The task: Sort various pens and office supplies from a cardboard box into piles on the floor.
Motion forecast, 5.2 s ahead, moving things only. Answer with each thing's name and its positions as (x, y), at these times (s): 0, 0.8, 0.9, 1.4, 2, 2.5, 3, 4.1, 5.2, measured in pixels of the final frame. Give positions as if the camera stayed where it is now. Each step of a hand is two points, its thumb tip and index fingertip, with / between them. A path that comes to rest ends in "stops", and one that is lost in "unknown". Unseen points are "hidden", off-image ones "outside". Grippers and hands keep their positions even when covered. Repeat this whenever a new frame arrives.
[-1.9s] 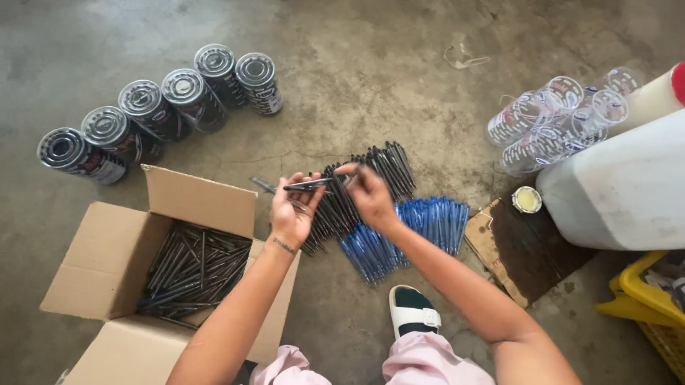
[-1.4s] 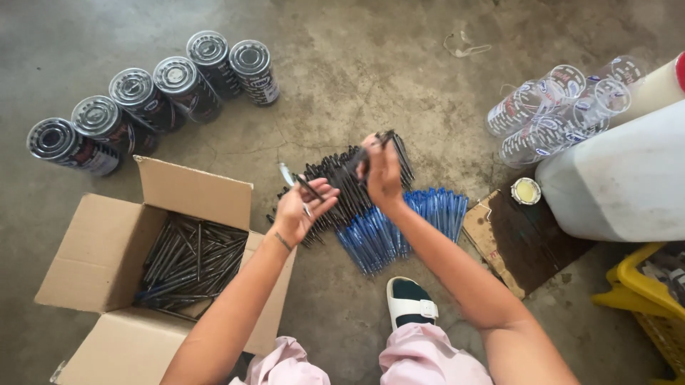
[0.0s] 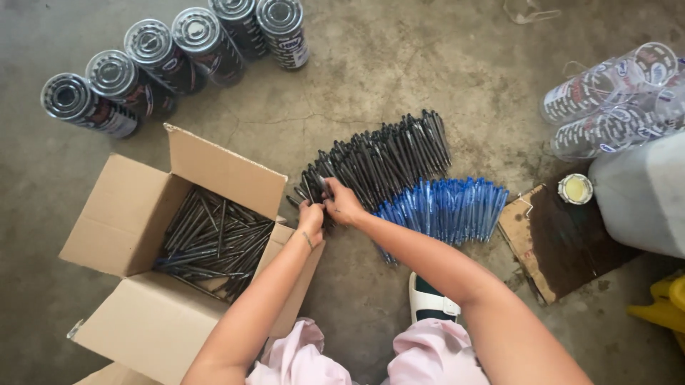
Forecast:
small bunch of blue pens: (171, 262) (171, 262) (171, 262) (150, 245) (194, 230) (172, 227) (156, 204) (357, 220) hidden
left hand: (322, 205)/(314, 196) (316, 178)/(300, 169) (304, 168)/(311, 165) (187, 231)/(186, 228) (205, 230)/(204, 222) (167, 232)/(176, 227) (168, 210)/(165, 209) (361, 244)/(356, 226) (180, 254)/(181, 253)
right hand: (328, 199)/(324, 181) (326, 188)/(322, 182) (324, 183)/(319, 180) (278, 260)/(252, 249) (277, 248)/(265, 243) (271, 235)/(260, 231) (268, 230)/(260, 226) (358, 230)/(367, 226) (276, 284)/(255, 269)

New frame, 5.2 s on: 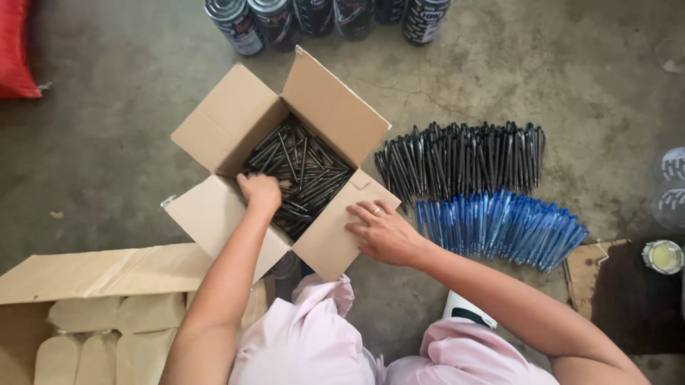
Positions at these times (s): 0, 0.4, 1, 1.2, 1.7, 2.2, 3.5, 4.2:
blue pen: hidden hidden (439, 183) (449, 219) hidden hidden hidden hidden
left hand: (270, 188)/(269, 188) (267, 185)/(276, 177) (433, 224)/(443, 219) (434, 257)/(448, 243) (437, 218)/(436, 208) (287, 170)/(269, 161) (375, 171)/(381, 154) (395, 154)/(397, 154)
right hand: (362, 248)/(347, 227) (367, 236)/(356, 220) (440, 183)/(427, 183) (449, 220)/(441, 223) (440, 225)/(447, 218) (385, 205)/(395, 207) (407, 184)/(399, 181) (458, 169)/(454, 163)

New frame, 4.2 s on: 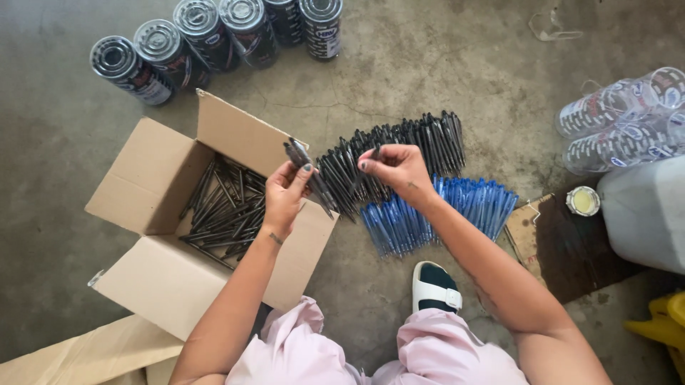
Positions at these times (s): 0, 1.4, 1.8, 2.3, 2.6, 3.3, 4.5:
bunch of black pens: (312, 178) (341, 189) hidden hidden hidden hidden hidden
bunch of black pens: hidden hidden hidden (248, 196) (228, 193) (299, 202) (336, 229)
left hand: (305, 167)/(308, 166) (333, 192)/(320, 179) (277, 175)/(266, 170) (252, 217)/(237, 212) (229, 206)/(224, 214) (288, 211)/(288, 219) (344, 189)/(360, 195)
right hand: (364, 167)/(360, 162) (349, 176)/(353, 164) (340, 165)/(336, 162) (310, 200)/(306, 200) (309, 202)/(306, 201) (336, 208)/(322, 191) (360, 220)/(345, 210)

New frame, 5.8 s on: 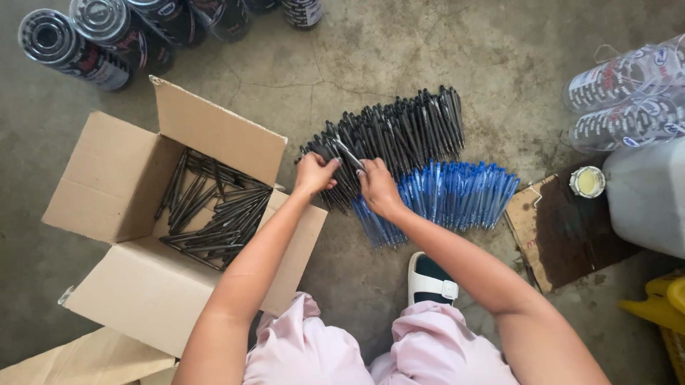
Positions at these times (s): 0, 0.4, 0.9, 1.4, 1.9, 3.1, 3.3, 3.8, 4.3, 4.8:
bunch of black pens: (340, 158) (350, 156) (356, 174) hidden hidden hidden hidden hidden hidden hidden
bunch of black pens: hidden hidden hidden hidden (245, 201) (260, 169) (287, 161) (321, 156) (340, 158) (357, 164)
left hand: (338, 158)/(330, 167) (339, 169)/(332, 164) (347, 172)/(351, 161) (278, 166)/(281, 162) (254, 210)/(253, 198) (244, 154)/(251, 147) (270, 153)/(277, 146) (294, 150)/(301, 140) (320, 158)/(328, 149) (341, 167)/(349, 157)
right hand: (361, 171)/(361, 161) (366, 165)/(368, 164) (371, 196)/(368, 182) (360, 173)/(358, 167) (301, 213)/(296, 209) (319, 186)/(308, 175) (345, 159)/(338, 156) (368, 155)/(364, 152) (383, 148)/(369, 147) (387, 147)/(374, 153)

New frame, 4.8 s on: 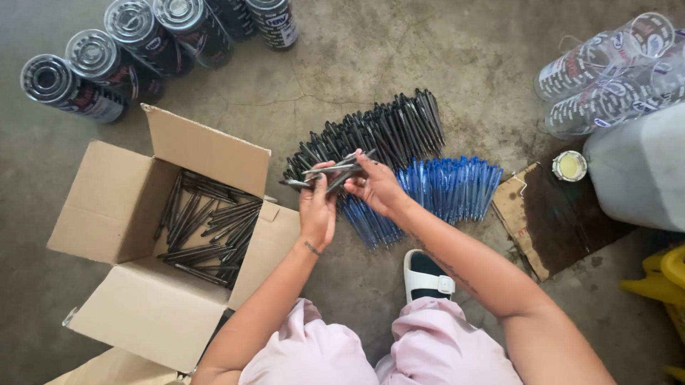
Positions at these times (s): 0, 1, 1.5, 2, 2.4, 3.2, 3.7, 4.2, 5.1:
bunch of black pens: (334, 172) (440, 124) (424, 116) (431, 106) hidden hidden hidden hidden hidden
bunch of black pens: hidden hidden hidden hidden hidden hidden (310, 171) (294, 209) (378, 203)
left hand: (318, 177)/(325, 166) (429, 147)/(416, 140) (419, 139)/(398, 120) (435, 140)/(408, 119) (424, 143)/(420, 112) (314, 156)/(310, 133) (301, 180)/(298, 172) (292, 216)/(300, 207) (384, 191)/(397, 187)
right hand: (362, 154)/(351, 161) (448, 107)/(454, 110) (430, 114)/(437, 99) (429, 104)/(434, 93) (460, 103)/(467, 93) (450, 155)/(444, 141) (380, 205)/(369, 195) (335, 216)/(320, 182) (406, 185)/(378, 148)

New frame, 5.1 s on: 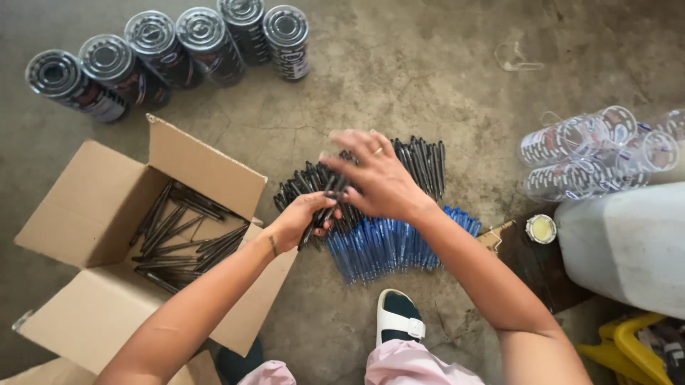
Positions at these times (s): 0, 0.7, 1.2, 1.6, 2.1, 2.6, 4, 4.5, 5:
bunch of black pens: (324, 209) (343, 224) (369, 186) (416, 168) hidden hidden hidden hidden hidden
bunch of black pens: hidden hidden hidden hidden hidden (187, 215) (209, 217) (236, 203) (291, 221)
left hand: (330, 199)/(342, 198) (328, 236)/(335, 238) (337, 204)/(333, 185) (338, 206)/(340, 197) (342, 214)/(344, 198) (179, 210)/(183, 204) (206, 201)/(224, 201) (221, 173)/(247, 167) (283, 180)/(304, 193)
right hand: (345, 191)/(323, 156) (364, 216)/(362, 212) (377, 193)/(376, 193) (403, 180)/(412, 181) (400, 181)/(418, 165) (269, 214)/(266, 193) (234, 227)/(223, 202) (271, 203)/(260, 198) (293, 218)/(280, 206)

